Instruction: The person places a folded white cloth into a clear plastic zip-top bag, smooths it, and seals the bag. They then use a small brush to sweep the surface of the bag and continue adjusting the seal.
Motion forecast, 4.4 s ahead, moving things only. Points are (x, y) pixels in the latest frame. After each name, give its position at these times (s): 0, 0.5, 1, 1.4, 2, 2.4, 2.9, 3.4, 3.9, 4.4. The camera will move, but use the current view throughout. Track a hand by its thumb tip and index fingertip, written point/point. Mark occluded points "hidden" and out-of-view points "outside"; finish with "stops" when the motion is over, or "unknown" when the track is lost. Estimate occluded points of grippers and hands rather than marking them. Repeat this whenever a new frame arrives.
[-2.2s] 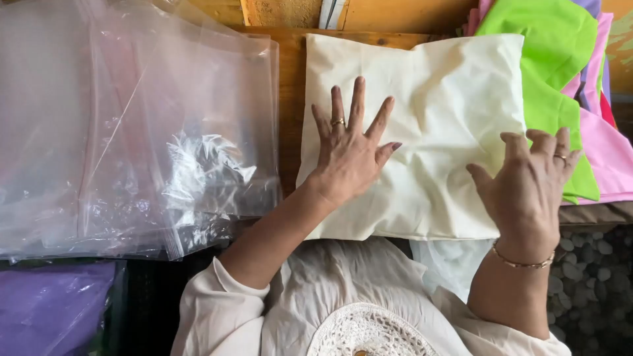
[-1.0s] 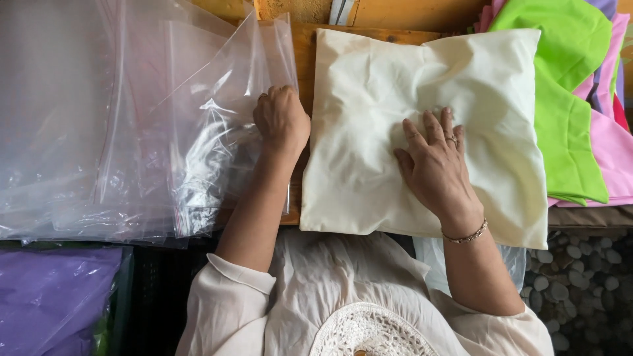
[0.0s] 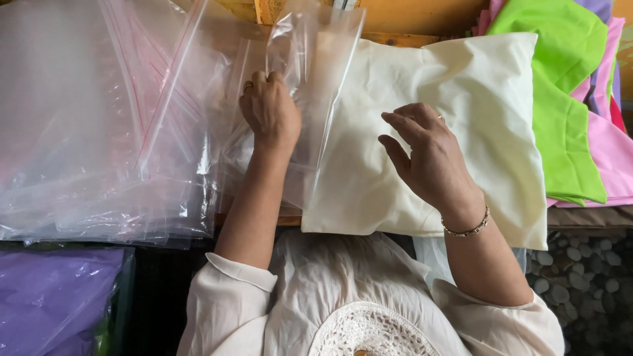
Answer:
large clear zip-top bag: (277, 129) (310, 122) (350, 113) (371, 106) (394, 111) (445, 102) (440, 110) (430, 108) (444, 98) (374, 64)
narrow clear plastic bag: (302, 109) (359, 106) (359, 108) (327, 89) (295, 85) (273, 97) (279, 97) (239, 97) (238, 108) (238, 108)
left hand: (280, 94)/(280, 93) (380, 142)/(385, 143) (337, 96)/(309, 78) (318, 89)/(320, 102) (290, 92)/(278, 36) (251, 114)/(249, 111) (335, 124)/(337, 104) (243, 92)/(197, 66) (373, 162)/(353, 86) (324, 78)/(327, 94)
right hand: (386, 136)/(382, 115) (390, 105)/(412, 68) (460, 97)/(474, 67) (492, 82)/(517, 69) (419, 119)/(414, 109) (537, 79)/(540, 80) (472, 103)/(477, 86) (495, 98)/(500, 92) (552, 74)/(573, 37) (351, 88)/(349, 77)

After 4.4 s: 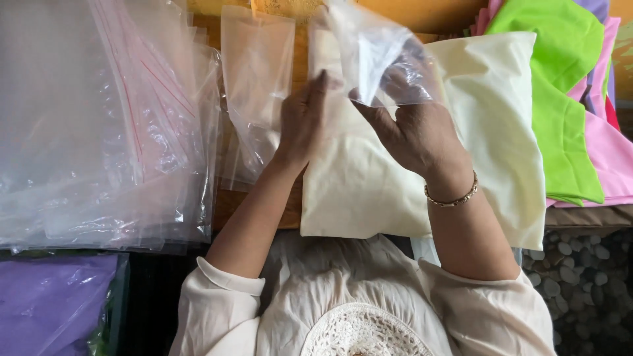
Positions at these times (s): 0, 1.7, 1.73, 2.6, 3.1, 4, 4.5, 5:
cream-white cloth cushion: (421, 136) (421, 136) (421, 136) (421, 136) (421, 136) (421, 136) (420, 137) (433, 153)
large clear zip-top bag: (376, 64) (314, 79) (314, 78) (288, 101) (265, 104) (257, 102) (257, 101) (245, 102)
left hand: (323, 78)/(327, 94) (326, 122)/(397, 156) (315, 111)/(404, 157) (362, 137)/(360, 139) (377, 122)/(367, 113) (366, 112)/(295, 37) (359, 147)/(330, 64) (354, 141)/(313, 56)
right hand: (355, 90)/(351, 78) (431, 75)/(414, 54) (431, 77)/(412, 56) (380, 102)/(387, 124) (379, 111)/(373, 115) (405, 81)/(414, 67) (403, 96)/(407, 72) (391, 208)/(403, 162)

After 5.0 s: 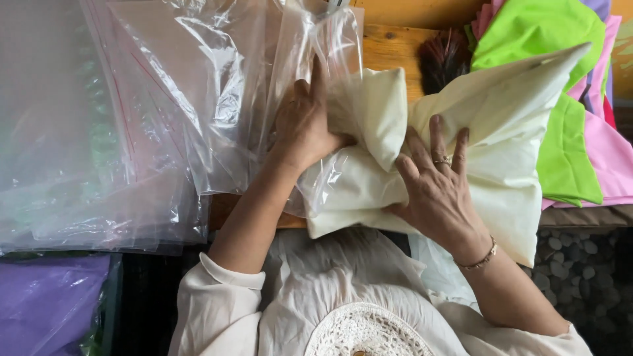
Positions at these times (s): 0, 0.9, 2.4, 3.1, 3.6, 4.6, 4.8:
cream-white cloth cushion: (435, 153) (438, 138) (408, 128) (403, 128) (399, 144) (395, 125) (396, 106)
large clear zip-top bag: (242, 99) (238, 100) (254, 94) (256, 97) (264, 99) (325, 99) (338, 86)
left hand: (354, 139)/(313, 52) (331, 100)/(328, 58) (365, 101)/(357, 62) (359, 102)/(352, 57) (366, 103)/(368, 61) (447, 154)/(434, 113) (399, 168)/(378, 128)
right hand: (391, 209)/(404, 163) (437, 141)/(409, 117) (425, 136)/(458, 44) (409, 92)/(437, 73) (423, 158)/(408, 136) (435, 115)/(438, 105) (457, 98)/(464, 88)

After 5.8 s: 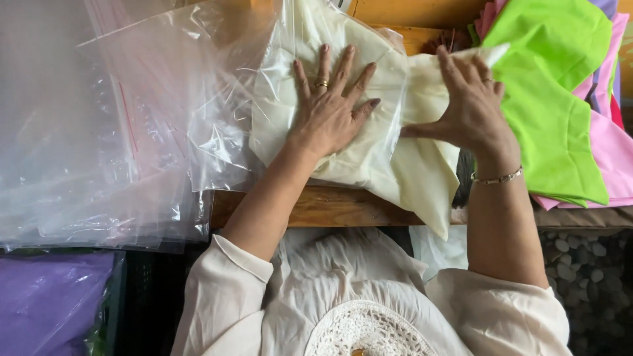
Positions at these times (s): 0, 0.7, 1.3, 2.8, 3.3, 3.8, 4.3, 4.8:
cream-white cloth cushion: (361, 114) (356, 110) (334, 102) (380, 76) (386, 84) (380, 85) (370, 100) (360, 100)
large clear zip-top bag: (262, 94) (253, 89) (272, 86) (370, 71) (381, 70) (366, 85) (345, 94) (355, 100)
left hand: (377, 101)/(373, 60) (365, 86)/(357, 50) (408, 109)/(399, 52) (410, 156)/(410, 154) (371, 137)/(391, 105) (410, 193)/(423, 169) (433, 124)/(425, 63) (457, 168)/(463, 102)
right hand: (402, 133)/(439, 47) (405, 169)/(442, 85) (401, 129)/(410, 127) (442, 124)/(455, 123) (436, 124)/(458, 115) (473, 104)/(480, 96) (444, 146)/(480, 109) (449, 150)/(459, 115)

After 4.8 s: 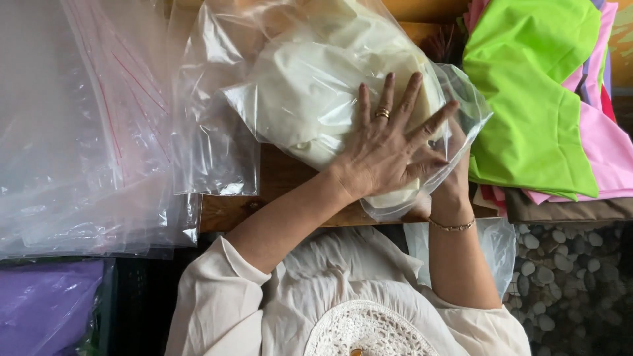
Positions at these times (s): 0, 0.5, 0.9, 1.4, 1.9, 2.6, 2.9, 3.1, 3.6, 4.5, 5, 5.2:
cream-white cloth cushion: (346, 99) (341, 104) (371, 116) (328, 107) (321, 106) (332, 111) (329, 108) (327, 107) (329, 95) (321, 103) stops
large clear zip-top bag: (341, 99) (326, 101) (361, 111) (331, 105) (327, 106) (341, 111) (342, 111) (338, 111) (341, 98) (339, 107) (333, 105) (331, 107)
left hand: (446, 165)/(450, 98) (455, 146)/(450, 86) (433, 129)/(422, 59) (434, 150)/(441, 88) (420, 132)/(408, 75) (404, 131)/(388, 69) (408, 138)/(394, 72) (388, 116)/(366, 59) (406, 118)/(378, 55) (391, 115)/(379, 56) (387, 116)/(381, 66) (386, 116)/(375, 66)
right hand: (437, 147)/(447, 111) (488, 161)/(440, 107) (515, 137)/(461, 95) (413, 158)/(398, 161) (440, 102)/(407, 79) (421, 137)/(421, 98) (446, 130)/(419, 77) (487, 121)/(451, 110) (363, 190)/(355, 136) (381, 129)/(367, 115) (379, 105)/(360, 96) (391, 105)/(370, 89)

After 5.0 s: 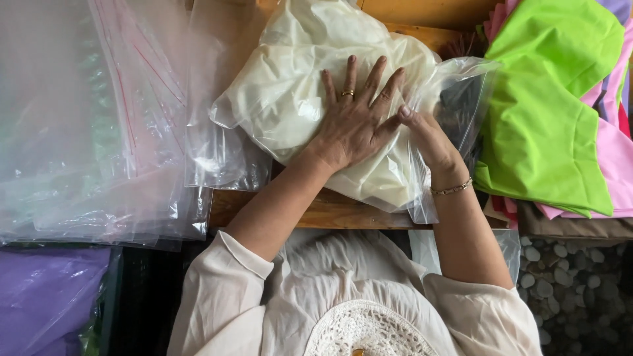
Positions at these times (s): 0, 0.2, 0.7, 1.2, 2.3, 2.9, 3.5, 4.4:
left hand: (405, 121)/(402, 70) (405, 121)/(396, 70) (396, 121)/(379, 65) (411, 118)/(383, 72) (420, 105)/(412, 55) (407, 109)/(385, 59) (403, 108)/(379, 55) (400, 111)/(376, 53)
right hand: (400, 109)/(379, 99) (412, 110)/(390, 93) (432, 172)/(420, 174) (433, 217)/(430, 211) (414, 137)/(401, 119) (404, 145)/(398, 125) (478, 206)/(430, 199) (415, 211)/(413, 180)

